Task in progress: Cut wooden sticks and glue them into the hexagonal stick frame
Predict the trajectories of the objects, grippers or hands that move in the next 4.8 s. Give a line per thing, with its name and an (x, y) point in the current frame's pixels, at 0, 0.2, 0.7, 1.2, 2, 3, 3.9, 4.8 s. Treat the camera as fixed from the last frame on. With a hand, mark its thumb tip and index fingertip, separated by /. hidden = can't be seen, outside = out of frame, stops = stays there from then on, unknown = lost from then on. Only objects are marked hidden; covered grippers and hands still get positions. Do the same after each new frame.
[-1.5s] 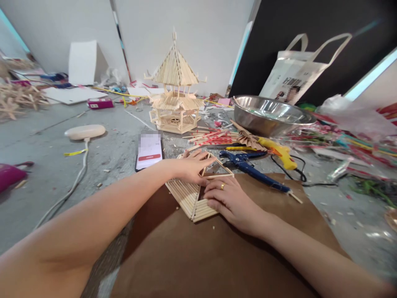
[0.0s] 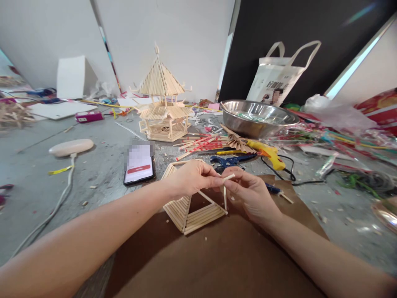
blue pipe cutter: (231, 164) (231, 164) (237, 168) (244, 152) (259, 159) (235, 169) stops
short wooden stick: (226, 179) (219, 168) (209, 160) (212, 161) (228, 174) (214, 165) (214, 167) hidden
left hand: (226, 181)/(221, 187) (219, 172)/(217, 178) (210, 163)/(209, 166) (212, 164)/(211, 166) (226, 177)/(222, 181) (215, 167)/(212, 170) (216, 168)/(211, 174) (215, 171)/(211, 178)
right hand: (227, 182)/(225, 179) (235, 170)/(232, 165) (242, 176)/(242, 169) (243, 165)/(249, 165) (240, 177)/(239, 168) (240, 182)/(233, 165) (233, 182)/(232, 166) (242, 184)/(239, 176)

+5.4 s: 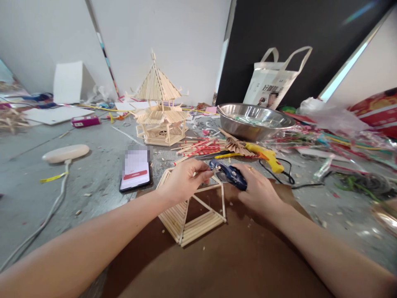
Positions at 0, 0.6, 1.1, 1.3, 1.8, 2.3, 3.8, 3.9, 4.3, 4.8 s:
blue pipe cutter: (232, 175) (231, 175) (232, 176) (232, 176) (232, 176) (234, 172) (242, 161) (242, 164) (230, 169) (230, 169)
short wooden stick: hidden hidden hidden hidden hidden (213, 171) (215, 175) (214, 173) (210, 177) (207, 180)
right hand: (242, 188)/(230, 168) (241, 189)/(230, 170) (238, 188)/(231, 172) (234, 186)/(232, 174) (235, 183)/(240, 181) (244, 186)/(232, 165) (239, 171)/(243, 162) (238, 170)/(244, 155) (246, 161)/(247, 156) unknown

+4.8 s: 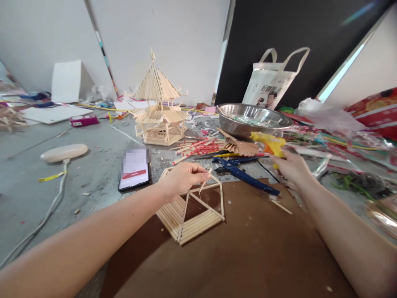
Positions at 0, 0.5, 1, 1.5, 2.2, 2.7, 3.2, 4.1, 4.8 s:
yellow hot glue gun: (258, 156) (250, 157) (247, 157) (246, 159) (246, 159) (242, 171) (239, 174) (265, 145) (267, 154)
short wooden stick: (205, 180) (202, 174) (200, 170) (201, 170) (200, 169) (193, 158) (193, 159) (200, 176) (200, 204)
left hand: (212, 177)/(208, 182) (208, 171)/(206, 174) (206, 166)/(204, 170) (205, 166)/(204, 169) (206, 165)/(204, 169) (196, 154)/(193, 159) (196, 154)/(194, 159) (207, 171)/(204, 176) (205, 204)/(203, 203)

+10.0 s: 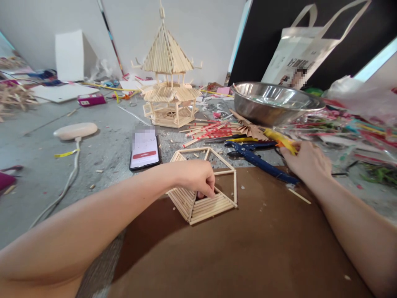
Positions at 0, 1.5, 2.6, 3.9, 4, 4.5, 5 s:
wooden stick: hidden hidden hidden (228, 169) (238, 168) (256, 168) (222, 183)
left hand: (213, 195)/(209, 198) (192, 143)/(191, 141) (188, 133)/(184, 132) (230, 160)/(234, 162) (235, 165)/(239, 167) (240, 175)/(240, 172) (221, 186)/(217, 188)
right hand: (281, 147)/(294, 145) (290, 150)/(284, 152) (286, 148)/(282, 146) (247, 168)/(240, 156) (244, 172)/(237, 166) (244, 170)/(246, 171) (233, 177)/(232, 179)

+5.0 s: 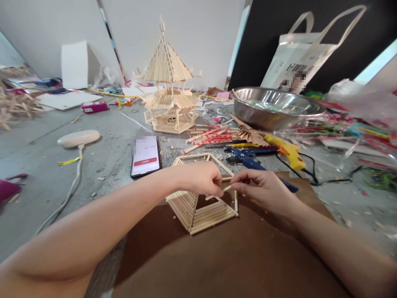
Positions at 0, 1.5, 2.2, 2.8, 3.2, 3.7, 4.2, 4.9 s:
blue pipe cutter: (250, 162) (250, 162) (250, 162) (250, 162) (250, 162) (250, 162) (250, 162) (260, 152)
wooden stick: (222, 191) (217, 199) (218, 199) (218, 199) (214, 199) (228, 179) (224, 154) (216, 138)
left hand: (221, 195)/(217, 196) (212, 204)/(207, 204) (213, 205)/(209, 205) (214, 205)/(209, 205) (218, 200)/(211, 202) (227, 183)/(219, 188) (221, 157)/(216, 165) (217, 142)/(215, 148)
right hand: (233, 185)/(232, 187) (225, 195)/(223, 197) (225, 199)/(224, 201) (224, 199)/(224, 202) (226, 197)/(225, 199) (234, 183)/(232, 184) (265, 156)/(258, 153) (259, 159)/(264, 163)

